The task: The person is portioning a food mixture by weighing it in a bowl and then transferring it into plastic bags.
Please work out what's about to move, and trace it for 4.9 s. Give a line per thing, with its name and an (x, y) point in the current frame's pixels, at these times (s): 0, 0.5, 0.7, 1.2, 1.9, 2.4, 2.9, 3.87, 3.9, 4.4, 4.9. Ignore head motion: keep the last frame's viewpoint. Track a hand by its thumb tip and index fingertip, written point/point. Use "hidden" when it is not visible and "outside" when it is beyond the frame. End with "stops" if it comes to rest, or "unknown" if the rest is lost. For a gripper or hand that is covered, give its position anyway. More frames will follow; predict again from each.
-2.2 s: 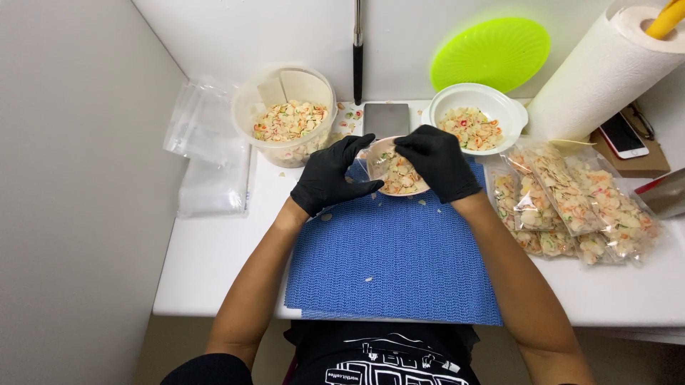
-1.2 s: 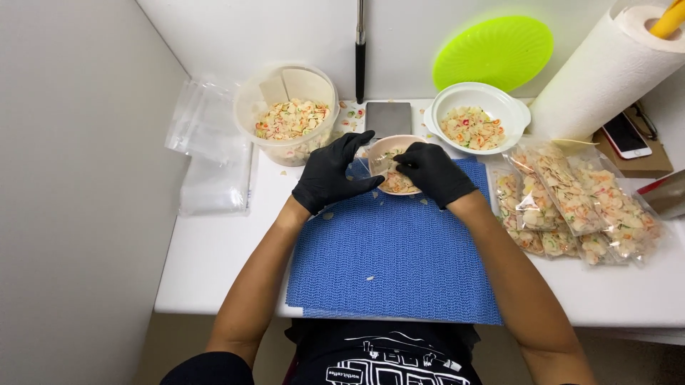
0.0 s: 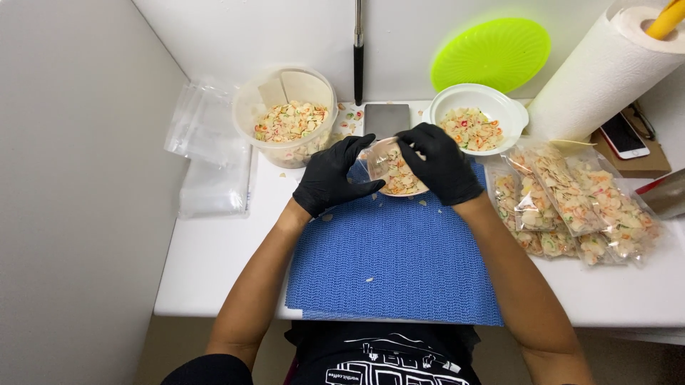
right hand: (395, 144)/(398, 139) (401, 161)/(404, 151) (394, 177)/(397, 173) (389, 146)/(390, 144) (394, 169)/(396, 164) (386, 145)/(389, 140) (397, 141)/(401, 137) (394, 144)/(391, 138) (395, 143)/(392, 139) (396, 166)/(396, 162) (392, 172)/(396, 157)

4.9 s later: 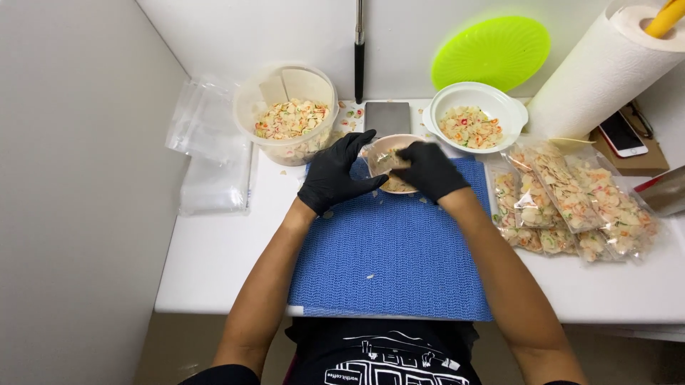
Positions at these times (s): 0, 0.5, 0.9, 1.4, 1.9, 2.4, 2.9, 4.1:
right hand: (392, 169)/(397, 155) (402, 152)/(402, 151) (383, 145)/(386, 146) (394, 170)/(396, 167) (385, 153)/(377, 145) (395, 173)/(398, 161) (403, 144)/(405, 140) (392, 175)/(395, 163)

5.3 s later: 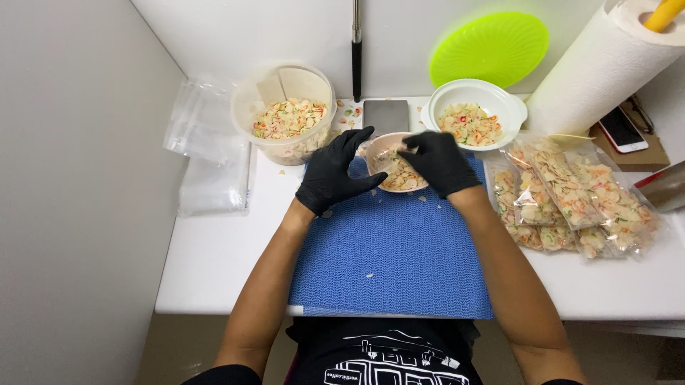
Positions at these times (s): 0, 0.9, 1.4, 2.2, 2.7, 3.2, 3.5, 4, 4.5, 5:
right hand: (400, 155)/(403, 145) (392, 137)/(392, 130) (395, 169)/(396, 166) (391, 169)/(395, 162) (403, 132)/(399, 127) (394, 170)/(393, 164) (402, 142)/(402, 139) (391, 176)/(394, 169) (399, 159)/(399, 152) (378, 150)/(378, 153)

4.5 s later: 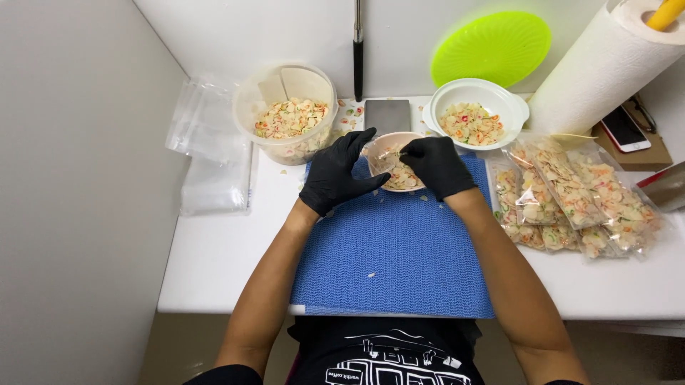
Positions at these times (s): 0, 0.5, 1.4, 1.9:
right hand: (399, 158)/(400, 152) (379, 149)/(379, 152) (397, 135)/(399, 130) (392, 172)/(393, 165)

